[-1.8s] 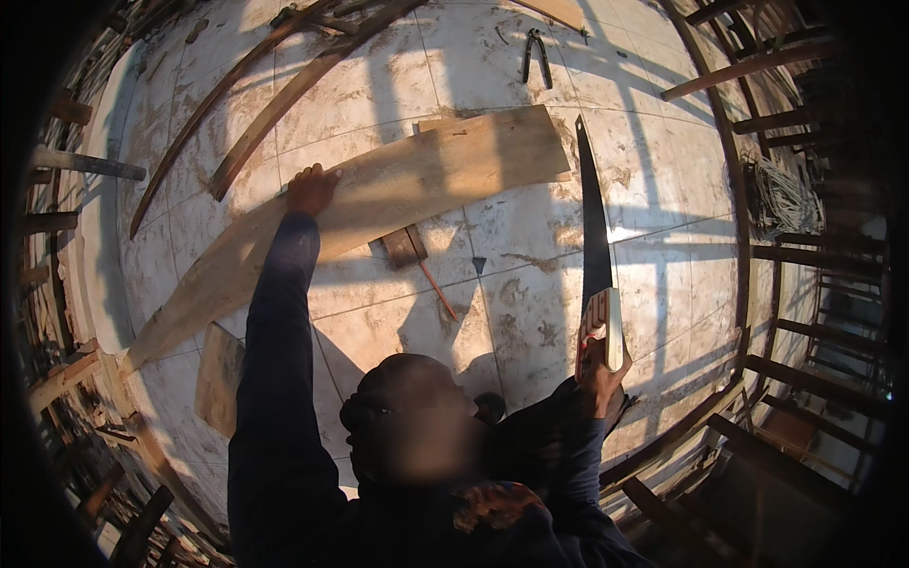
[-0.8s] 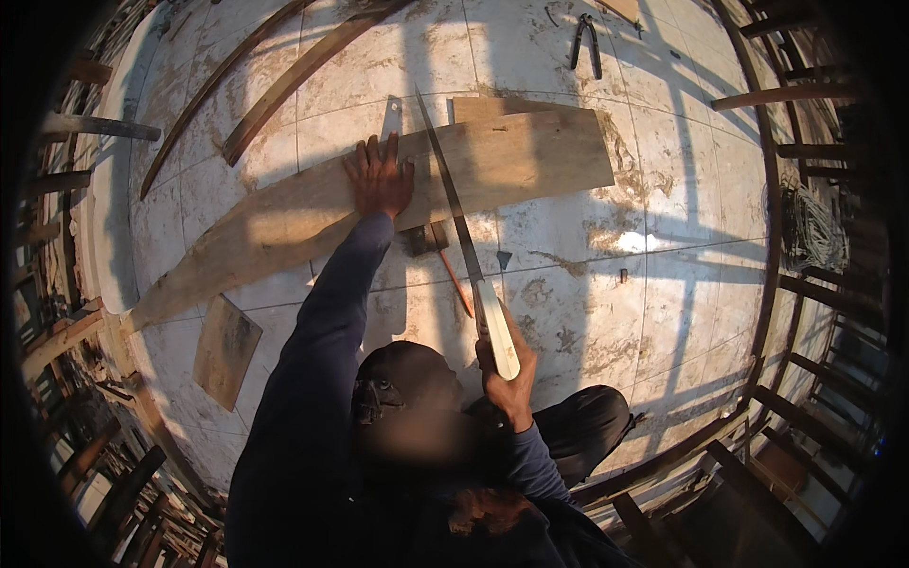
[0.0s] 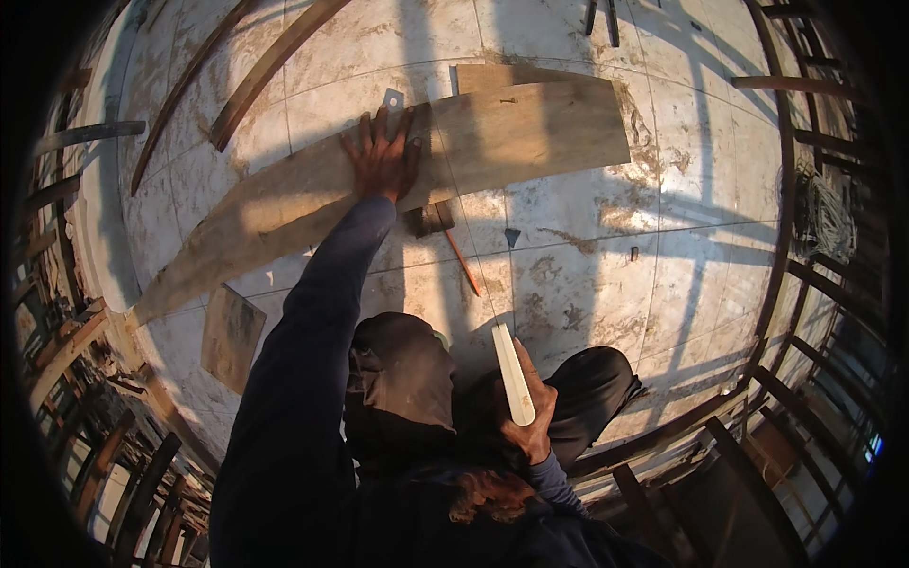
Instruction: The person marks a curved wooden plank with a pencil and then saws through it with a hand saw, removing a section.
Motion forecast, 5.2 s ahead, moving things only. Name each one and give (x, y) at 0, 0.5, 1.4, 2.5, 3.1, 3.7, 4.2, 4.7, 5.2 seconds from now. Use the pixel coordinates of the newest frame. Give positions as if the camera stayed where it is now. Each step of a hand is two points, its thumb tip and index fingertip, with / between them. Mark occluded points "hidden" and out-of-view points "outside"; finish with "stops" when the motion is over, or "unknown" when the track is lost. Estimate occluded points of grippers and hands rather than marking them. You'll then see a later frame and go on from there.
hand saw with pale handle: (483, 277) (477, 237) (478, 257) (471, 251) (475, 209) (454, 191) (468, 256) (483, 272) (475, 204)
long curved wooden plank: (362, 177) (362, 173) (375, 171) (365, 174) (365, 175) (370, 173) (371, 174) (379, 170) (384, 163)
left hand: (419, 142)/(411, 110) (418, 137)/(412, 106) (422, 137)/(419, 103) (402, 155)/(383, 122) (411, 156)/(391, 121) (405, 153)/(387, 118) (400, 157)/(382, 123) (405, 153)/(386, 120) (409, 152)/(390, 121)
right hand: (502, 396)/(516, 338) (501, 327)/(510, 277) (493, 348)/(509, 299) (496, 346)/(507, 304) (496, 308)/(504, 266) (478, 278)/(484, 245) (490, 331)/(499, 288) (502, 351)/(511, 309) (492, 300)/(500, 259)

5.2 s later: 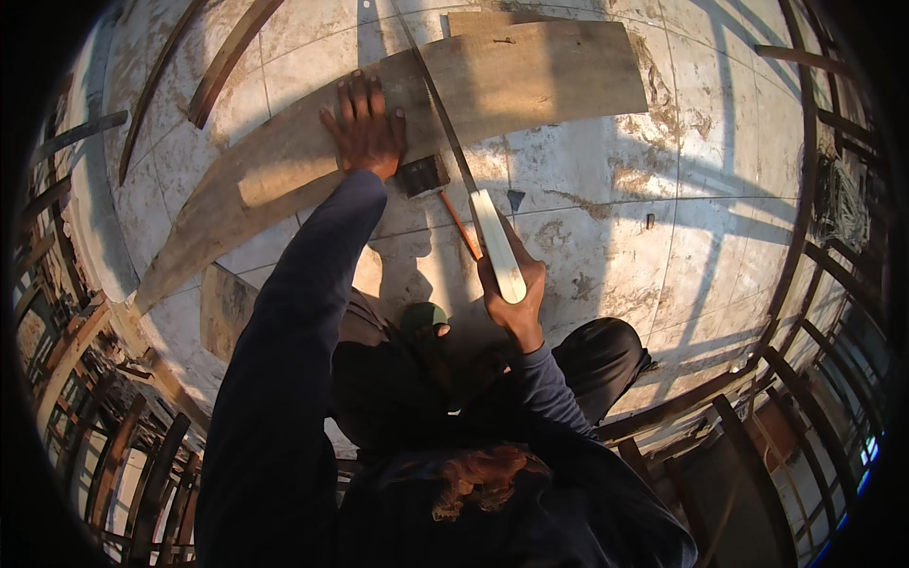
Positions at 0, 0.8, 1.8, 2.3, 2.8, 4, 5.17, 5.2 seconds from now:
hand saw with pale handle: (464, 168) (472, 203) (447, 127) (441, 139) (453, 166) (471, 233) (457, 197) (455, 205)
long curved wooden plank: (366, 128) (352, 133) (365, 135) (350, 123) (356, 123) (338, 136) (358, 137) (357, 142)
left hand: (393, 114)/(371, 82) (390, 113)/(365, 81) (406, 112)/(378, 79) (390, 101)/(361, 73) (383, 85)/(346, 68) (374, 90)/(338, 76) (392, 99)/(357, 80) (388, 101)/(354, 81)
right hand: (486, 274)/(495, 229) (497, 295)/(506, 252) (474, 222)/(479, 181) (469, 226)/(476, 183) (474, 242)/(487, 196) (503, 327)/(508, 281) (476, 300)/(490, 248) (479, 315)/(492, 264)

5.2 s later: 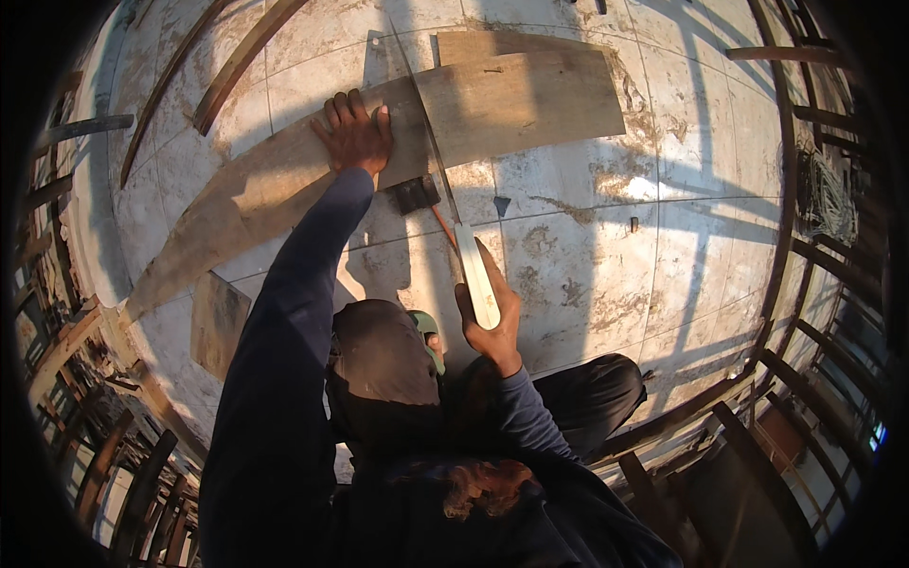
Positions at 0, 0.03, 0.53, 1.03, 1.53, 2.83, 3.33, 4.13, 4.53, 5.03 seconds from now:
hand saw with pale handle: (449, 196) (447, 204) (457, 252) (470, 275) (472, 247) (467, 270) (472, 272) (458, 242) (454, 220) (469, 264)
right hand: (468, 298)/(481, 244) (471, 313)/(484, 261) (485, 362)/(499, 308) (494, 364)/(502, 319) (499, 344)/(510, 298) (493, 372)/(500, 329) (500, 369)/(512, 334) (480, 328)/(490, 289) (480, 304)/(490, 267) (493, 347)/(502, 310)

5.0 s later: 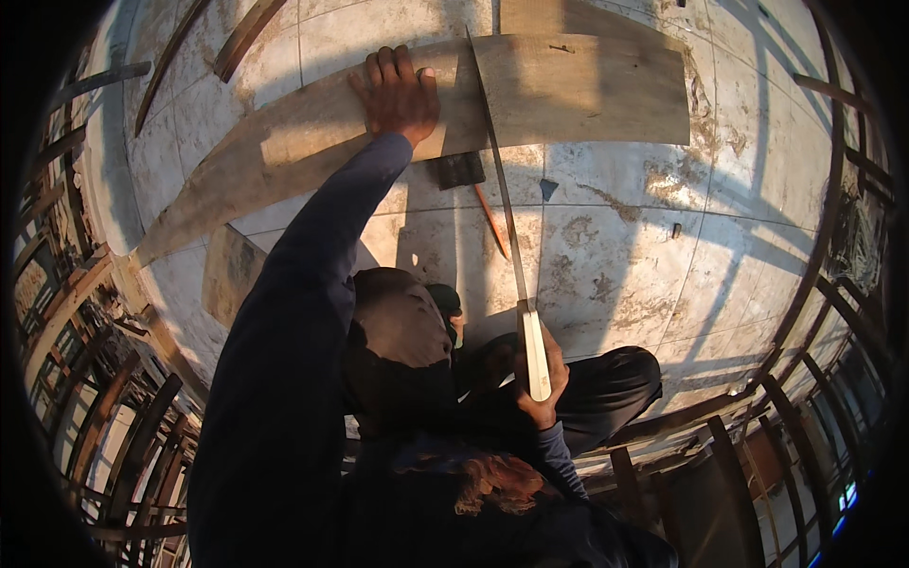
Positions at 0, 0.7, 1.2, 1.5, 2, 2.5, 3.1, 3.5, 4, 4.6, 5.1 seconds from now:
hand saw with pale handle: (513, 248) (501, 135) (507, 177) (516, 132) (510, 140) (504, 184) (518, 275) (505, 233) (508, 241) (647, 238) (679, 261)
long curved wooden plank: (395, 111) (403, 113) (400, 113) (414, 106) (412, 107) (401, 111) (394, 98) (395, 100) (388, 105) (312, 137) (304, 138)
left hand: (431, 72)/(404, 47) (439, 71)/(412, 44) (434, 70)/(406, 44) (443, 65)/(417, 39) (441, 60)/(418, 34) (432, 67)/(409, 42) (421, 59)/(399, 37) (422, 60)/(400, 38) (416, 67)/(393, 45) (424, 65)/(400, 40) (421, 58)/(383, 57)
right hand: (523, 339)/(540, 303) (512, 218)/(530, 181) (514, 260)/(529, 230) (514, 234)/(532, 202) (512, 227)/(531, 194) (515, 272)/(533, 239) (526, 370)/(546, 334) (515, 323)/(534, 288) (518, 335)/(533, 303) (620, 344)/(643, 322) (647, 334)/(675, 306)

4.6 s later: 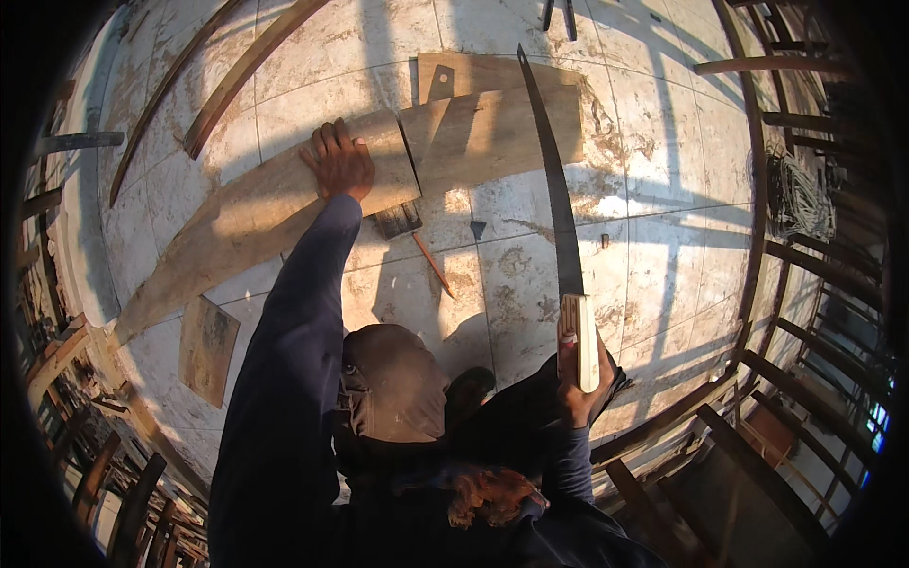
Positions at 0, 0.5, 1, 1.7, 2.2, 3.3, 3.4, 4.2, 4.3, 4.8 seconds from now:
hand saw with pale handle: (567, 248) (602, 261) (615, 248) (624, 237) (612, 241) (609, 229) (612, 229) (460, 207) (484, 193) (468, 209)
long curved wooden plank: (270, 213) (264, 213) (356, 189) (381, 207) (416, 187) (375, 218) (352, 213) stops
sawn-off wide plank section: (494, 138) (494, 138) (494, 138) (494, 138) (477, 101) (468, 72) (468, 72) (468, 72) (473, 72) (522, 63)
left hand: (358, 141)/(337, 120) (355, 135)/(325, 137) (512, 106)/(492, 71) (351, 160)/(341, 149) (434, 101)/(427, 91) (342, 193)/(327, 213) (326, 177)/(311, 192) (356, 175)/(342, 169) (359, 171)/(343, 167) (369, 159)/(347, 158)
right hand: (566, 345)/(583, 321) (592, 333)/(610, 301) (610, 323)/(614, 312) (618, 317)/(622, 324) (604, 318)/(609, 303) (602, 301)/(607, 290) (602, 305)/(607, 309) (521, 288)/(526, 243) (540, 281)/(540, 235) (509, 309)/(524, 272)

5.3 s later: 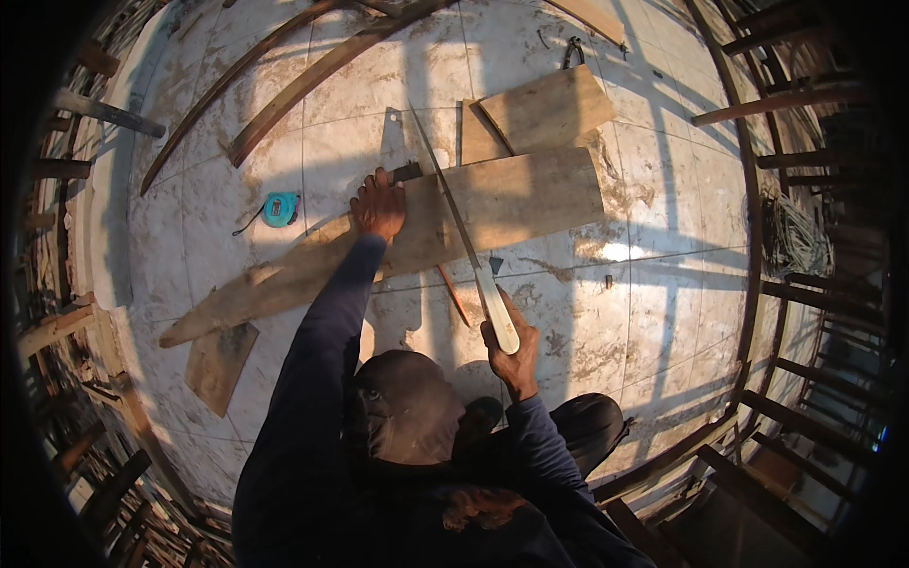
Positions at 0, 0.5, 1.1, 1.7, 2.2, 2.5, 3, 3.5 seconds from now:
hand saw with pale handle: (467, 244) (473, 274) (476, 263) (481, 292) (481, 311) (465, 241) (485, 310) (494, 327)
left hand: (406, 184)/(385, 175) (415, 187)/(386, 173) (421, 191)/(390, 195) (412, 191)/(384, 197) (411, 186)/(383, 197) (412, 179)/(387, 194) (406, 185)/(382, 199) (406, 181)/(381, 191)
right hand: (490, 325)/(500, 292) (493, 365)/(506, 335) (500, 353)/(510, 313) (502, 370)/(511, 332) (504, 387)/(511, 349) (482, 318)/(491, 284) (509, 383)/(517, 348) (520, 403)/(527, 365)

